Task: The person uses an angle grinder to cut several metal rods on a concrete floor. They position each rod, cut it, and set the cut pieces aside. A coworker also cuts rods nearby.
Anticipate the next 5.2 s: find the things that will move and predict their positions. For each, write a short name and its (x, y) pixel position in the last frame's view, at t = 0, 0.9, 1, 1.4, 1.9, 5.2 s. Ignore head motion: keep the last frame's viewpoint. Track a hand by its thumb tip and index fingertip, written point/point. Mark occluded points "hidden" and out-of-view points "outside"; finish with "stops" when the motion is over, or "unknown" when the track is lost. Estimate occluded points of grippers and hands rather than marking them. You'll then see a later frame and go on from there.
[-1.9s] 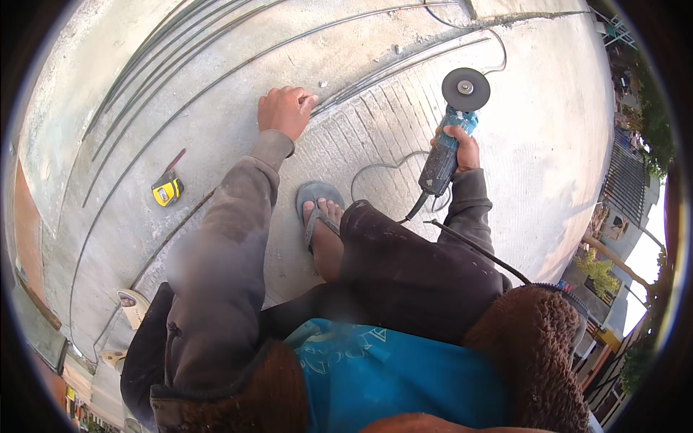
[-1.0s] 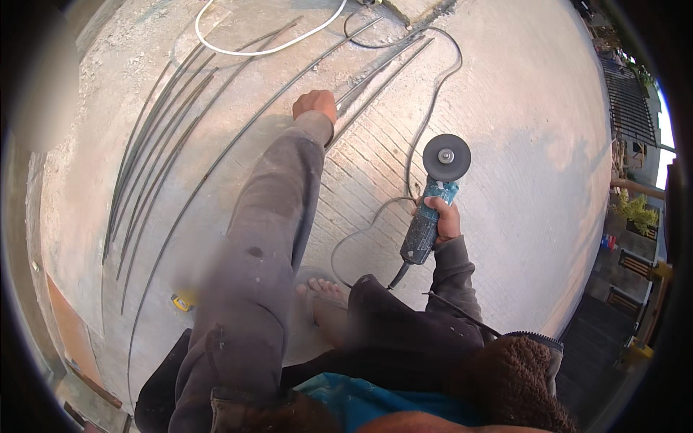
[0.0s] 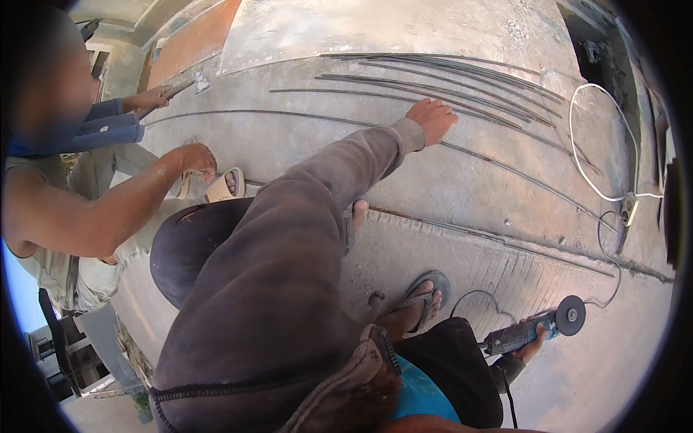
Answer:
teal angle grinder: (533, 330) (524, 231) (527, 224) (491, 152) (418, 92) (255, 117)
left hand: (447, 126)/(451, 122) (482, 277)/(484, 246) (482, 275)/(486, 242) (380, 323)/(387, 310) (313, 376)/(317, 366) (380, 331)/(364, 306)
right hand: (543, 324)/(532, 318) (530, 218)/(522, 216) (529, 211)/(520, 211) (476, 143)/(473, 142) (366, 81)/(381, 90) unknown

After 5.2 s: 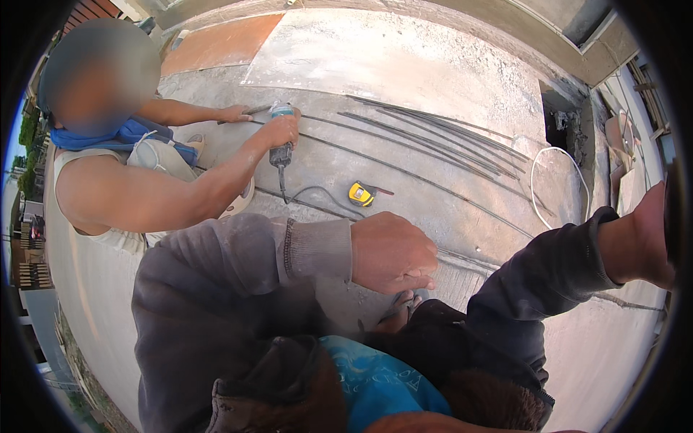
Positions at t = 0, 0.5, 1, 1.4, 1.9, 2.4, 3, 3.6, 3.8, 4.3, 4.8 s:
short thin metal rod: hidden (532, 278) (532, 278) (532, 278) (532, 278) (548, 282) (531, 255) (525, 230) (527, 230) (542, 249) (546, 237)
left hand: (425, 287)/(407, 274) (365, 309)/(359, 305) (356, 301)/(371, 301) (366, 293)/(388, 293) (368, 279)/(387, 279) (370, 273)/(389, 274) unknown

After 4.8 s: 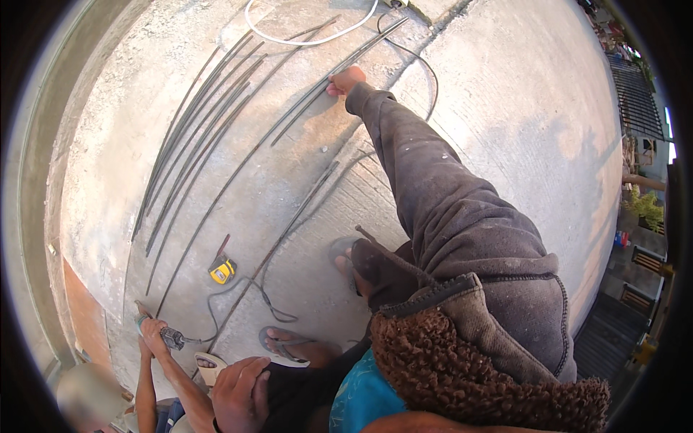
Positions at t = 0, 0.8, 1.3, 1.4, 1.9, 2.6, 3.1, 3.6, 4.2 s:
left hand: (265, 375)/(265, 360) (272, 381)/(269, 366) (279, 386)/(276, 374) (285, 393)/(278, 381) (305, 413)/(298, 407) (323, 407)/(303, 399) (314, 407)/(295, 401) (301, 399)/(287, 391) (282, 389)/(277, 376)
right hand: (329, 76)/(330, 80) (332, 73)/(333, 76) (339, 59)/(339, 65) (329, 59)/(334, 65) (273, 132)/(287, 129) (238, 165)/(224, 162) (255, 185)/(242, 177) (291, 231)/(275, 226) (301, 242)/(287, 237)

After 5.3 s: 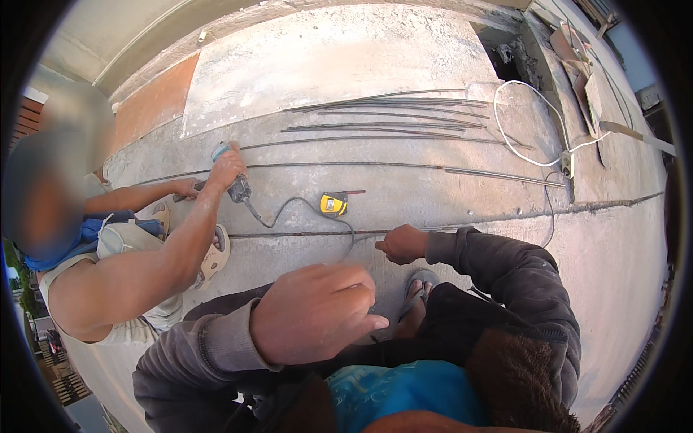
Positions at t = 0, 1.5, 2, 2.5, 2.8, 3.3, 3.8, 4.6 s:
left hand: (374, 323)/(356, 315) (350, 303)/(376, 279) (353, 305)/(364, 297) (381, 327)/(355, 330) (381, 337)/(348, 335) (367, 325)/(368, 327) (365, 330)/(366, 328) (368, 314)/(329, 321)
right hand: (391, 254)/(388, 248) (450, 126)/(456, 118) (489, 114)/(489, 117) (386, 243)/(379, 237) (389, 239)/(384, 234) (392, 236)/(388, 232) (390, 236)/(388, 231) (383, 236)/(382, 232)

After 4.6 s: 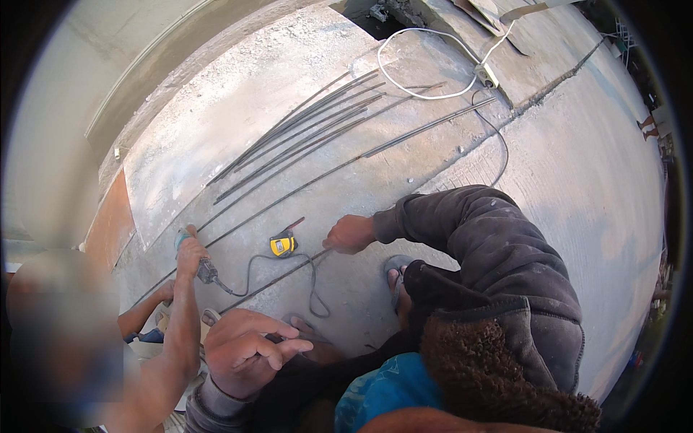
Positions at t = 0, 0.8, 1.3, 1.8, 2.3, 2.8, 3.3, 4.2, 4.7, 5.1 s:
left hand: (305, 344)/(267, 364) (288, 337)/(253, 361) (293, 338)/(253, 362) (308, 347)/(275, 366) (301, 344)/(279, 358) (313, 349)/(288, 359) (325, 335)/(296, 341) (290, 314)/(271, 315) (290, 311)/(272, 310) (302, 320)/(283, 316)
right hand: (335, 249)/(332, 246) (327, 247)/(320, 247) (325, 246)/(320, 246) (327, 251)/(327, 249) (326, 253)/(326, 249) (331, 252)/(329, 249) (338, 260)/(334, 257) (386, 338)/(378, 337) (325, 273)/(330, 262) (352, 285)/(350, 279)

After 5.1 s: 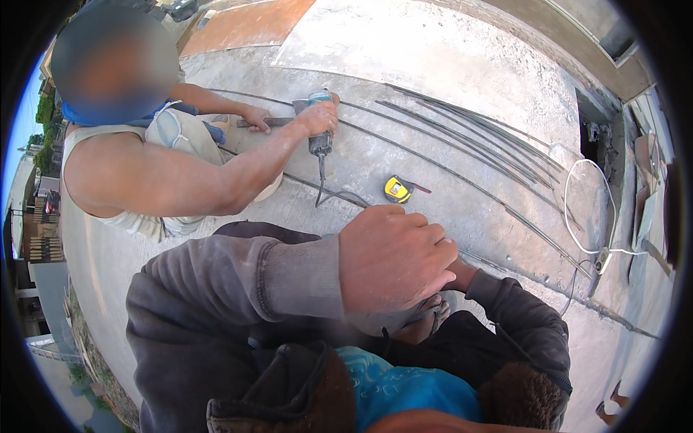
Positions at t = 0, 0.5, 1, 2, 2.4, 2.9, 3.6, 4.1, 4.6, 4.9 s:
left hand: (434, 278)/(430, 260) (432, 277)/(427, 264) (440, 266)/(432, 258) (430, 277)/(426, 278) (434, 274)/(431, 273) (454, 285)/(425, 273) (445, 264)/(441, 260) (451, 257)/(454, 258) (424, 260)/(451, 264) (421, 260)/(448, 261)
right hand: (413, 276)/(416, 270) (452, 204)/(474, 210) (466, 183)/(465, 181) (428, 265)/(427, 258) (426, 266)/(427, 259) (433, 270)/(438, 262) (424, 266)/(421, 254) (419, 262)/(420, 256) (415, 267)/(416, 261) (413, 266)/(415, 262)

